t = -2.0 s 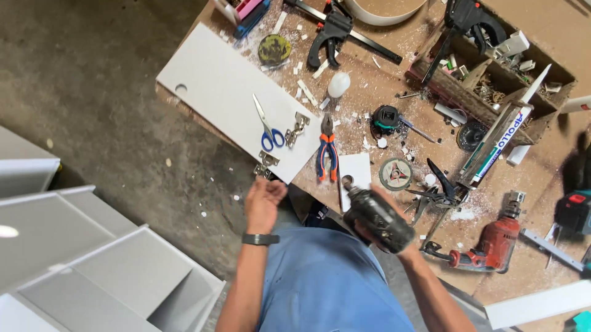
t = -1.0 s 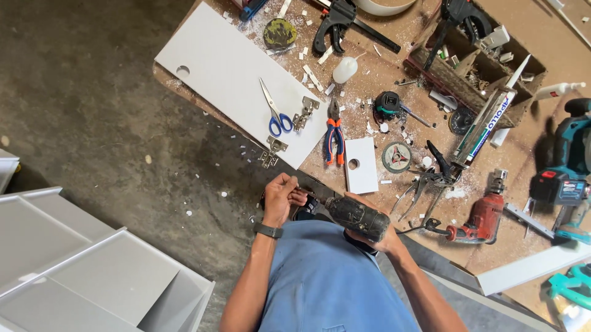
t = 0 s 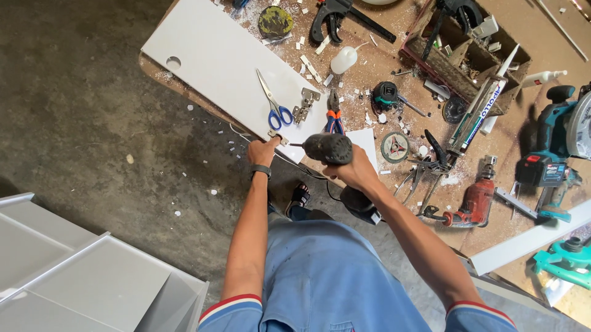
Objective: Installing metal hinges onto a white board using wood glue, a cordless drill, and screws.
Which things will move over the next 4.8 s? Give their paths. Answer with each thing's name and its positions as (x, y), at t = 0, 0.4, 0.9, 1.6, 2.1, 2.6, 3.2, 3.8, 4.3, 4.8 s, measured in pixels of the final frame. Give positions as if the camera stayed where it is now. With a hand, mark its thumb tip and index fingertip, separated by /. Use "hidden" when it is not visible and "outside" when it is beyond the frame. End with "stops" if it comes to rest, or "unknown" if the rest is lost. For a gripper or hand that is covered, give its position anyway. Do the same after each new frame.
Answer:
black cordless drill: (334, 155) (321, 146) (315, 141) (309, 139) (307, 137) (308, 139) stops
right hand: (328, 173)/(327, 162) (316, 161)/(317, 147) (315, 156)/(313, 143) (313, 153)/(302, 130) (314, 151)/(299, 126) (316, 152)/(297, 123) (318, 153)/(297, 123) (315, 152)/(296, 126) (316, 154)/(295, 127) (318, 155)/(296, 126)

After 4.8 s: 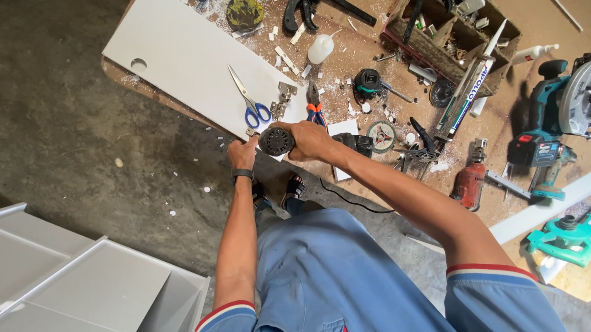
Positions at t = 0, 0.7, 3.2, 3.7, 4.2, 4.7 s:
black cordless drill: (283, 142) (282, 140) hidden hidden hidden (305, 181)
left hand: (258, 135)/(249, 147) (256, 136)/(249, 149) outside outside outside outside

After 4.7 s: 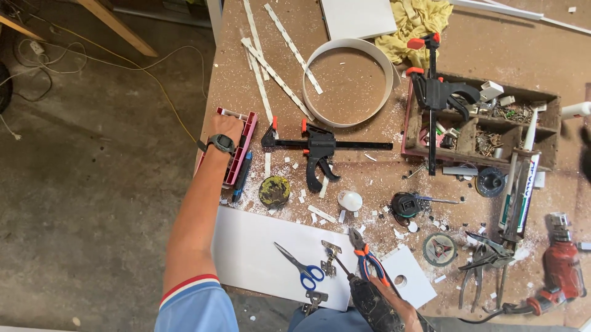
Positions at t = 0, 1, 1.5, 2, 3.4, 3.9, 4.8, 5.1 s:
black cordless drill: (373, 305) (363, 312) outside (354, 320) (316, 298) (316, 298) (318, 301) (319, 303)
small screw: hidden (276, 252) (305, 331) (315, 303) hidden hidden hidden hidden
left hand: (232, 131)/(233, 133) (263, 235)/(271, 234) (295, 330)/(307, 326) (313, 284)/(313, 271) (330, 290)/(329, 288) (332, 290)/(330, 288) (331, 290)/(331, 290) (334, 292)/(331, 295)
right hand: (411, 289)/(382, 280) (352, 328)/(351, 277) outside outside/(342, 313) (338, 305)/(303, 290) (337, 303)/(302, 292) stops

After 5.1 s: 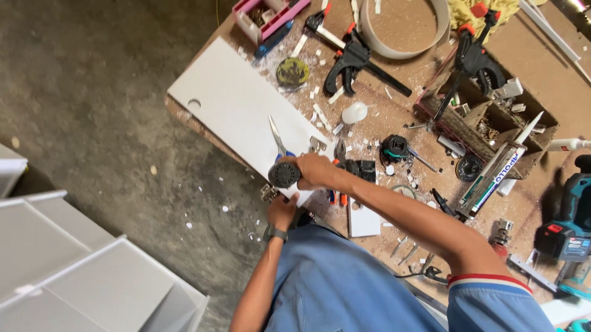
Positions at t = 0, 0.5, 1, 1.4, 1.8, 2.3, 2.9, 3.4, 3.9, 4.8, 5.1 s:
black cordless drill: (291, 174) (293, 184) (298, 162) (303, 177) (306, 179) (301, 185) (296, 199) (302, 189) (309, 168) (315, 165) (325, 176)
left hand: (297, 194)/(291, 199) (232, 80)/(232, 76) (278, 5)/(284, 2) (281, 11)/(290, 4) (282, 7)/(288, 4) (284, 9)/(291, 5) (286, 12)/(290, 1) (282, 3)/(282, 0) outside outside (277, 59)/(279, 51)
right hand: (304, 183)/(279, 161) (306, 195)/(280, 165) (304, 169)/(285, 142) (310, 175)/(303, 165) (307, 177)/(304, 163) (302, 184)/(299, 171) (303, 203)/(299, 190) (303, 187)/(301, 176) (303, 180)/(312, 148) (308, 181)/(325, 145) (313, 178)/(332, 146)

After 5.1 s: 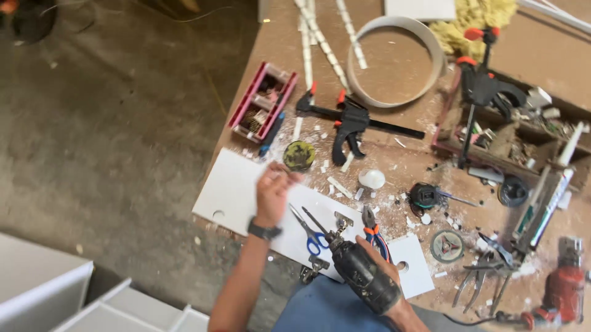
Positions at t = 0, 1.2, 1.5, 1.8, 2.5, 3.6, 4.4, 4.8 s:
black cordless drill: (364, 275) outside outside outside (358, 324) (332, 310) (302, 310) (261, 276)
metal cabinet hinge: (342, 223) (342, 223) (338, 221) (299, 224) (189, 210) (224, 224) (225, 229) (223, 228)
small screw: hidden (459, 275) (453, 271) (423, 264) (299, 240) (271, 245) (242, 260) (215, 254)
left hand: (282, 173)/(283, 164) (450, 263)/(440, 259) (342, 234)/(330, 219) (302, 231)/(298, 222) (196, 213)/(194, 215) (224, 222)/(217, 223) (225, 227)/(227, 232) (223, 226)/(225, 230)
right hand: (352, 277)/(361, 239) outside/(527, 325) outside/(520, 325) outside/(483, 304) (335, 329)/(357, 287) (317, 320)/(328, 280) (293, 318)/(294, 278) (262, 299)/(251, 255)

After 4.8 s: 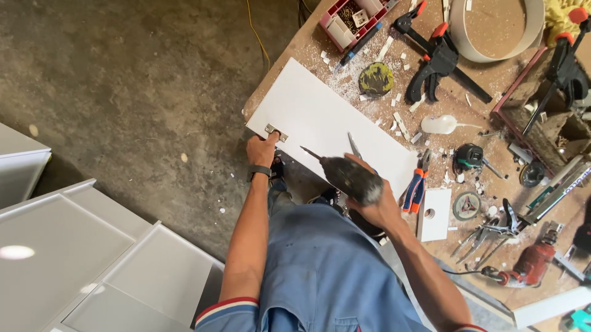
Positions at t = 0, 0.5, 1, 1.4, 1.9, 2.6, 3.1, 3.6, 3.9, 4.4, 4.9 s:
black cordless drill: (352, 181) (322, 147) (317, 144) (306, 150) (301, 150) (303, 146) (301, 143) (298, 147) (353, 153) (374, 194) (387, 221)
metal cabinet hinge: (275, 136) (276, 134) (276, 131) (273, 132) (273, 131) (273, 131) (268, 127) (264, 130) (277, 141) stops
small screw: (302, 148) (284, 142) (284, 141) hidden hidden hidden hidden hidden hidden hidden hidden
left hand: (276, 133)/(271, 139) (278, 131)/(274, 141) (277, 131)/(274, 138) (277, 131)/(272, 138) (277, 131)/(270, 140) (276, 130)/(272, 140) (273, 129)/(267, 133) (268, 137)/(261, 139) (272, 119)/(253, 124) outside outside/(390, 1)
right hand: (344, 203)/(347, 156) (321, 164)/(319, 149) (319, 161)/(315, 142) (316, 163)/(297, 130) (313, 160)/(291, 131) (317, 159)/(292, 130) (314, 155)/(293, 130) (313, 160)/(289, 133) (359, 173)/(348, 116) unknown

